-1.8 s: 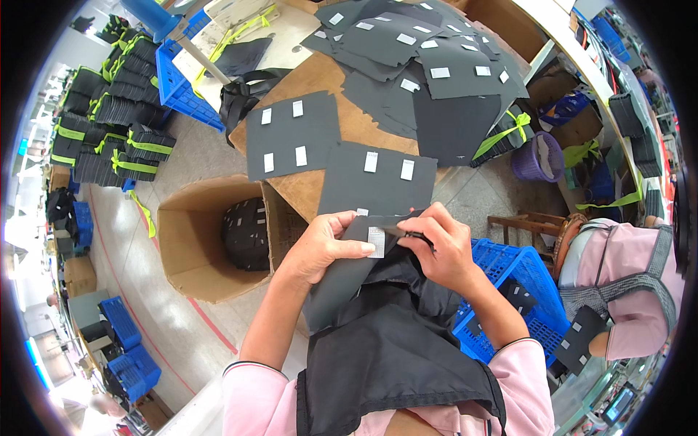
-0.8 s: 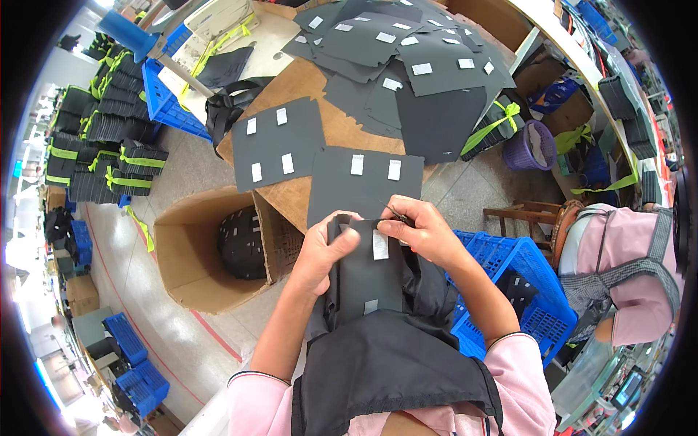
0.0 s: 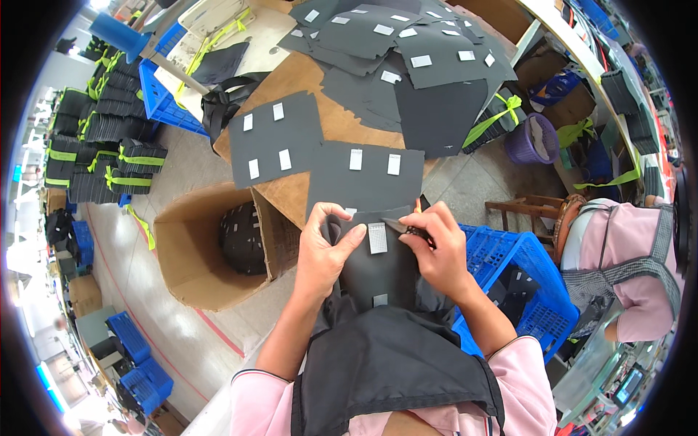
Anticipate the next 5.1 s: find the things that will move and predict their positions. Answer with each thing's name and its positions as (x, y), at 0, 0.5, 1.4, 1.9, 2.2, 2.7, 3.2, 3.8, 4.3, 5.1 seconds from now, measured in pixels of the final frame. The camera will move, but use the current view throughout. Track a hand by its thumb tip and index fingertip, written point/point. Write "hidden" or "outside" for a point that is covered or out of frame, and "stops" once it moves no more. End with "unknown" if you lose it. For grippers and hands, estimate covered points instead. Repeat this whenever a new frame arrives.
thread snips with orange cord: (406, 229) (418, 245) (425, 221) (397, 227) (386, 225) (401, 220) (403, 237) (426, 207) (438, 203) (411, 233)
dark gray fabric panel with white tabs: (377, 259) (345, 218) (349, 252) (353, 255) (352, 255) (360, 256) (368, 249) (260, 138) (277, 139) (277, 139)
dark gray fabric panel with white tabs: (365, 183) (365, 183) (365, 183) (365, 183) (365, 183) (365, 183) (365, 183) (365, 183) (373, 203) (358, 256)
left hand: (364, 229)/(347, 221) (312, 195)/(299, 183) (356, 228)/(351, 203) (360, 236)/(355, 210) (357, 235)/(357, 218) (354, 222)/(360, 217) (354, 224)/(337, 213) (228, 132)/(218, 127) (266, 158)/(237, 141) (361, 217)/(357, 226)
right hand: (408, 236)/(411, 221) (401, 259)/(405, 254) (417, 231)/(428, 202) (389, 232)/(396, 215) (386, 231)/(389, 214) (389, 235)/(383, 219) (393, 243)/(404, 221) (410, 205)/(428, 196) (422, 211)/(421, 201) (400, 240)/(405, 217)

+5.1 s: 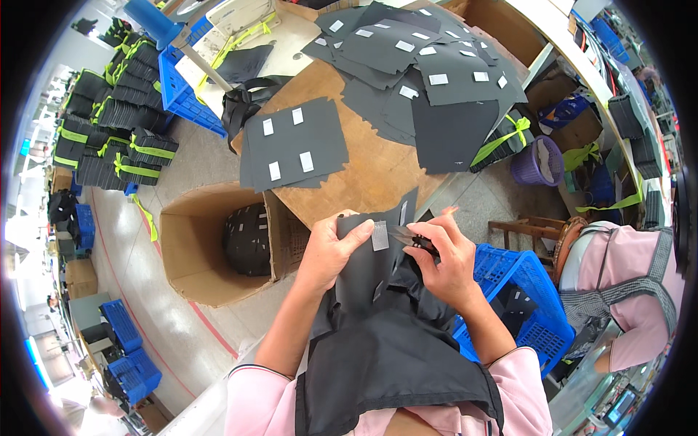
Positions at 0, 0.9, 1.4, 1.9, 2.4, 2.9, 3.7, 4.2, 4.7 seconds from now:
thread snips with orange cord: (417, 241) (398, 242) (404, 246) (430, 221) (412, 236) (436, 229) (402, 243) stops
dark gray fabric panel with white tabs: (366, 259) (360, 269) (354, 269) (391, 263) (390, 261) (376, 217) (373, 261) stops
left hand: (370, 223)/(366, 232) (371, 237)/(368, 246) (369, 234)/(367, 243) (365, 217)/(368, 211) (381, 230)/(383, 228) (322, 204)/(324, 193) (379, 243)/(378, 227) (382, 248)/(380, 233) (383, 246)/(381, 233)
right hand: (406, 246)/(412, 225) (410, 254)/(405, 236) (410, 256)/(412, 240) (412, 228)/(422, 220) (415, 243)/(420, 227) (413, 239)/(407, 232) (403, 252)/(410, 233) stops

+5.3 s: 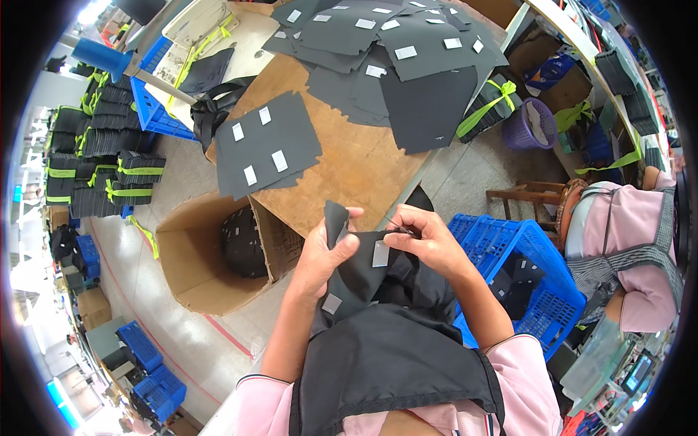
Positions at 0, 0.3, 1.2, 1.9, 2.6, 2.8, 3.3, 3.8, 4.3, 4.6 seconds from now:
thread snips with orange cord: (401, 229) (406, 243) (431, 188) (416, 67) (397, 184) (405, 197) (378, 220) (403, 210) (405, 239) (393, 234)
dark gray fabric panel with white tabs: (356, 265) (357, 259) (311, 215) (269, 139) (260, 150) stops
dark gray fabric panel with white tabs: (426, 47) (426, 47) (426, 47) (427, 36) (378, 182) (350, 228) (337, 262) (350, 256) (350, 261) (353, 265)
left hand: (356, 234)/(356, 216) (352, 229)/(348, 224) (286, 182)/(272, 173) (261, 149)/(236, 133) (328, 177)/(336, 176) (332, 195)/(341, 193) (343, 220)/(351, 217) (341, 213)/(348, 209) (357, 226)/(357, 215) (366, 233)/(363, 208)
right hand: (386, 245)/(394, 239) (394, 249)/(402, 228) (420, 198)/(431, 176) (424, 71)/(421, 64) (380, 193)/(364, 182) (385, 200)/(380, 168) (379, 228)/(380, 211) (390, 222)/(396, 212) (400, 246)/(404, 227) (398, 241)/(399, 224)

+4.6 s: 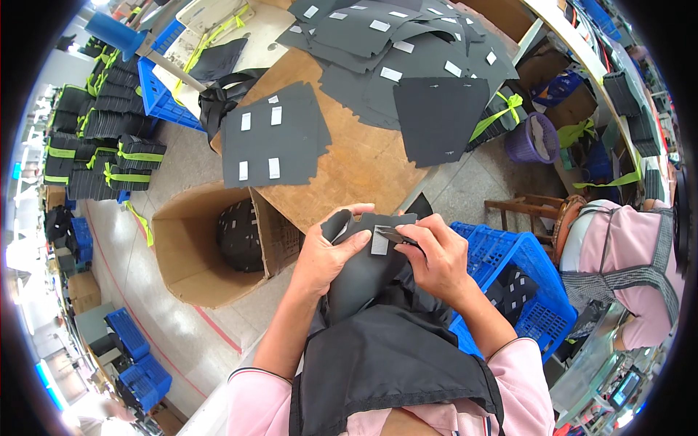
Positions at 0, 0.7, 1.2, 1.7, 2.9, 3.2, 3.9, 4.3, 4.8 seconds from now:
thread snips with orange cord: (398, 237) (402, 240) (411, 244) (420, 205) (405, 239) (431, 233) (401, 239) (403, 232) (457, 134)
dark gray fabric panel with white tabs: (362, 265) (361, 265) (354, 229) (381, 244) (371, 256) (370, 253) (370, 255) (367, 253) (296, 174)
left hand: (373, 234)/(370, 209) (369, 235)/(367, 207) (325, 199)/(319, 179) (399, 261)/(382, 159) (376, 240)/(372, 219) (364, 223)/(367, 210) (371, 233)/(361, 210) (367, 230)/(361, 208) (289, 166)/(278, 146)
right hand: (403, 244)/(405, 228) (405, 249)/(409, 233) (394, 251)/(402, 260) (398, 236)/(399, 230) (407, 249)/(413, 231) (406, 242)/(412, 233) (401, 247)/(407, 228) (400, 240)/(405, 224) (446, 146)/(459, 114)

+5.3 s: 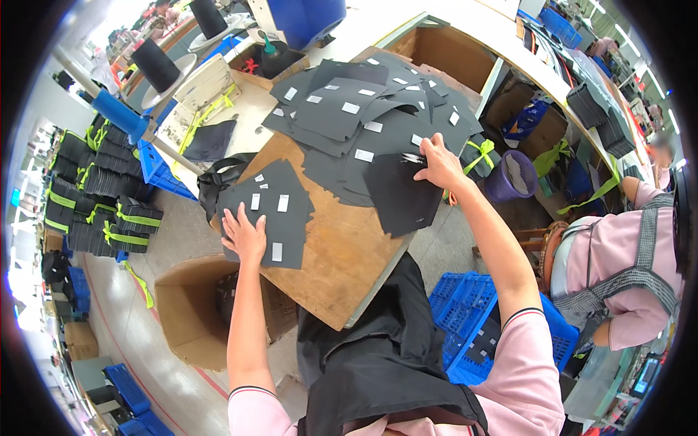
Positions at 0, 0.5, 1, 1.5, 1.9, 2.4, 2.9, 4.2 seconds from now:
thread snips with orange cord: (416, 159) (453, 254) (393, 340) (394, 291) (385, 291) (387, 294) (382, 295) (394, 295)
dark gray fabric panel with white tabs: (402, 193) (411, 222) (361, 287) (354, 308) (358, 317) (357, 318) (356, 320) hidden
left hand: (263, 220)/(239, 205) (330, 258)/(378, 267) (334, 267)/(330, 255) (347, 281)/(343, 275) (348, 283)/(347, 279) (349, 285)/(346, 281) (349, 286)/(342, 283) unknown
right hand: (419, 176)/(425, 153) (436, 245)/(435, 241) (398, 338)/(386, 336) (380, 296)/(388, 277) (382, 298)/(382, 281) (381, 300)/(383, 286) (381, 300)/(383, 288) (399, 303)/(398, 291)

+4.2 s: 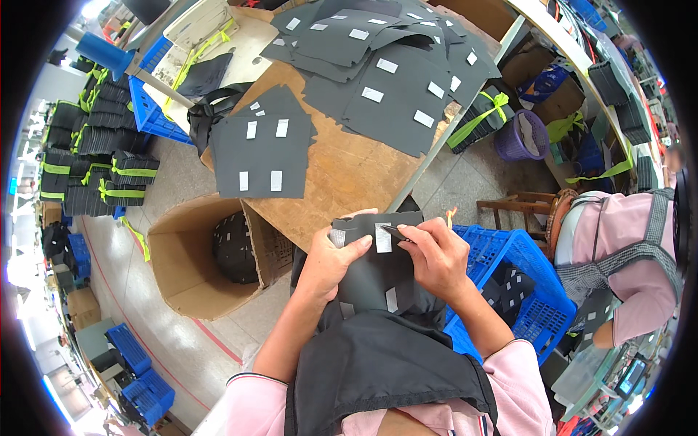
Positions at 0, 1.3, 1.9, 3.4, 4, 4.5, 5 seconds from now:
thread snips with orange cord: (401, 233) (407, 243) (398, 245) (388, 238) (418, 94) (451, 124) (419, 247)
dark gray fabric panel with white tabs: hidden (362, 269) (361, 265) (363, 251) (260, 149) stops
dark gray fabric panel with white tabs: (401, 96) (401, 96) (401, 96) (401, 96) (401, 96) (392, 116) (369, 220)
right hand: (406, 244)/(406, 228) (399, 244)/(409, 221) (392, 252)/(396, 237) (394, 243)/(397, 228) (411, 96)/(425, 78) (432, 128)/(433, 127) (404, 256)/(405, 251)

